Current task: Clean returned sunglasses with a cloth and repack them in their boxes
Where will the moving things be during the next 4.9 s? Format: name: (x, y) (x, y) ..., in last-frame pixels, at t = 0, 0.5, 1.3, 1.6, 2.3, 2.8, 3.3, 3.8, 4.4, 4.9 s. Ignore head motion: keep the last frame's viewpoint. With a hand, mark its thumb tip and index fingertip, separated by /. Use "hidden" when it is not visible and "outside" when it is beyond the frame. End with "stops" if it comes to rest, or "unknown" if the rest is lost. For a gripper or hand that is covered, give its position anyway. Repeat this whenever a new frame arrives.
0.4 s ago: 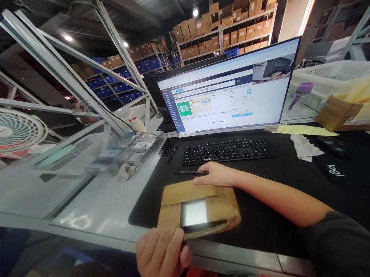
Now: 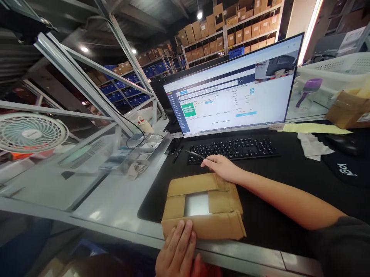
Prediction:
brown cardboard shipping box: (202, 206) (203, 214) (200, 207) (175, 207) (176, 199) (174, 202) (170, 198) (171, 199) (166, 203) (176, 206)
slim black knife: (197, 155) (240, 166) (241, 172) (253, 158) (175, 246) (204, 216) (235, 172) (257, 142) (284, 148) (284, 148)
silver printed box sleeve: (197, 204) (197, 204) hidden hidden (165, 198) (159, 198) (165, 192) (162, 193) (155, 195) (170, 199)
left hand: (191, 250)/(196, 236) (202, 194)/(204, 173) (198, 179)/(200, 176) (162, 178)/(161, 159) (156, 194)/(154, 193) (132, 203)/(144, 189) (140, 206)/(140, 194) (143, 200)/(148, 184) (134, 187)/(144, 179) (145, 186)/(150, 182)
right hand: (203, 160)/(202, 169) (248, 167)/(236, 164) (249, 168)/(240, 164) (265, 157)/(252, 147) (200, 230)/(188, 222) (220, 212)/(210, 202) (294, 147)/(294, 151) (253, 141)/(248, 141) (161, 200)/(169, 198) (197, 238)/(181, 180)

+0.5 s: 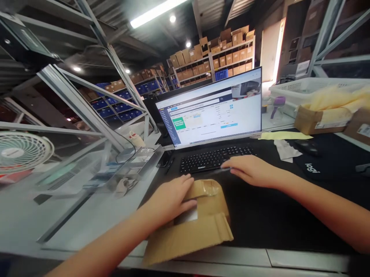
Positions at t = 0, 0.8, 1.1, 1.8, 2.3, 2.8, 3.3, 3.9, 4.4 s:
brown cardboard shipping box: (194, 219) (191, 213) (166, 216) (167, 209) (165, 210) (162, 210) (163, 210) (157, 214) (167, 215)
slim black knife: (223, 169) (225, 175) (234, 162) (165, 248) (193, 217) (220, 175) (238, 148) (256, 151) (256, 151)
silver printed box sleeve: (187, 215) hidden hidden (155, 208) (150, 207) (157, 205) (153, 204) (146, 206) (161, 209)
left hand: (192, 200)/(194, 180) (188, 186)/(191, 183) (153, 187)/(153, 169) (147, 204)/(145, 204) (123, 214)/(135, 200) (130, 221)/(130, 208) (133, 214)/(139, 197) (124, 200)/(135, 192) (136, 198)/(142, 195)
right hand: (231, 170)/(221, 169) (233, 172)/(225, 169) (244, 161)/(233, 153) (189, 232)/(178, 225) (208, 214)/(199, 205) (271, 152)/(272, 156) (235, 148)/(232, 149) (153, 206)/(160, 206) (188, 244)/(172, 189)

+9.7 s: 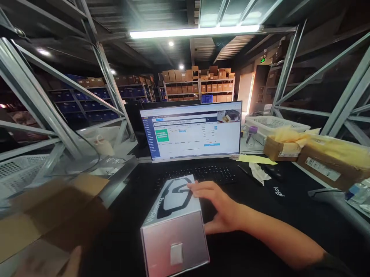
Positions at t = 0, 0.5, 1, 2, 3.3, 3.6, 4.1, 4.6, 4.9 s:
brown cardboard shipping box: (43, 238) (48, 218) stops
silver printed box sleeve: (173, 223) (183, 236) (178, 219) (136, 230) (123, 211) (122, 214) (120, 210) (115, 217) (115, 217)
silver inner box tray: (175, 245) (200, 222) (207, 218) (216, 211) (218, 250) (202, 258) (201, 256) (205, 257) (209, 256)
right hand: (197, 237)/(195, 195) (214, 268)/(185, 184) (211, 212)/(213, 218) (245, 220)/(229, 199) outside outside (212, 201)/(203, 191) (201, 195)/(198, 186) (202, 197)/(201, 189)

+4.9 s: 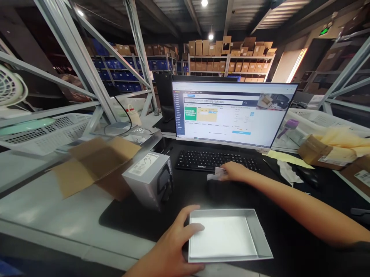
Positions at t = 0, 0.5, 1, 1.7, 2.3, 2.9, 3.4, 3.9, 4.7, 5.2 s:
silver inner box tray: (228, 235) (227, 231) (219, 233) (225, 238) (230, 200) (241, 183) stops
white paper inserts: (217, 175) (217, 177) (220, 235) (223, 199) stops
black zippered glasses case: (227, 191) (227, 191) (227, 191) (227, 191) (260, 160) (208, 191) (227, 208) (227, 214) (217, 188) (215, 190)
left hand: (194, 270)/(201, 232) (196, 264)/(189, 205) (199, 264)/(192, 207) (197, 267)/(191, 215) (206, 218)/(205, 195) (212, 208)/(205, 180) (216, 227)/(216, 188) (218, 240)/(218, 190) (219, 205)/(206, 176) (212, 170)/(213, 169)
right hand: (222, 181)/(221, 174) (227, 190)/(218, 179) (229, 244)/(233, 248) (249, 202)/(239, 179) (275, 156)/(263, 153) (224, 210)/(219, 187) (242, 222)/(237, 198) (245, 210)/(239, 204) (247, 227)/(250, 240) (225, 239)/(216, 240)

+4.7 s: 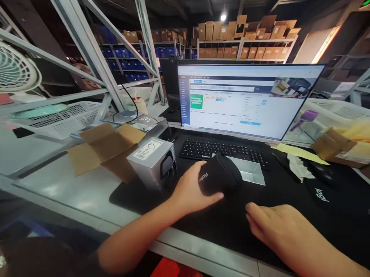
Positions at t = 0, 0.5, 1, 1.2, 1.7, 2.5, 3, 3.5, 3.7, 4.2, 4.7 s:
black zippered glasses case: (220, 177) (218, 179) (203, 189) (203, 203) (223, 212) (234, 202) (234, 202) (234, 202) (234, 202) (234, 202) hidden
grey cloth pouch with blue drawstring: hidden hidden (201, 183) (200, 194) (230, 180) (255, 164) (225, 188) (211, 175) (216, 178) (211, 183) (213, 183)
left hand: (221, 194)/(209, 165) (215, 158)/(217, 159) (202, 192)/(202, 185) (210, 216)/(208, 208) (226, 210)/(227, 206) (212, 248)/(217, 220) (228, 205)/(226, 168) (198, 177)/(205, 171) (200, 181)/(208, 175) (205, 177)/(210, 178) (202, 191)/(211, 167)
right hand: (248, 217)/(250, 230) (225, 226)/(216, 227) (240, 210)/(223, 206) (226, 205)/(215, 188) (239, 182)/(237, 186) (267, 164)/(260, 165) (250, 187)/(251, 190) (249, 174)/(242, 170) (237, 180)/(232, 171) (230, 189)/(227, 180) (228, 182)/(230, 181)

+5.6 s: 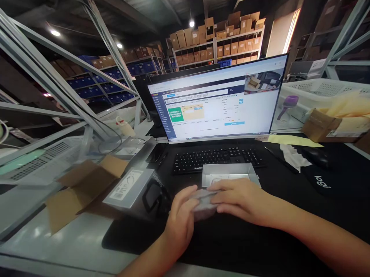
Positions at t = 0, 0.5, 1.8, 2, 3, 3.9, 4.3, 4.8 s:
grey cloth pouch with blue drawstring: (203, 204) (203, 214) (200, 196) (197, 193) (210, 199) (213, 186) (184, 208) (168, 217)
black-framed sunglasses: hidden hidden hidden hidden hidden hidden (248, 141) (231, 174)
left hand: (190, 207)/(199, 203) (205, 223)/(209, 229) (194, 198)/(185, 186) (193, 195)/(181, 185) (195, 200)/(194, 187) (186, 189)/(185, 189) (168, 216)/(176, 202) (221, 186)/(221, 170)
right hand: (217, 207)/(212, 205) (214, 209)/(211, 206) (222, 217)/(222, 223) (222, 209)/(214, 210) (225, 191)/(230, 201) (240, 156)/(239, 154) (261, 133)/(261, 134) (235, 161)/(237, 165)

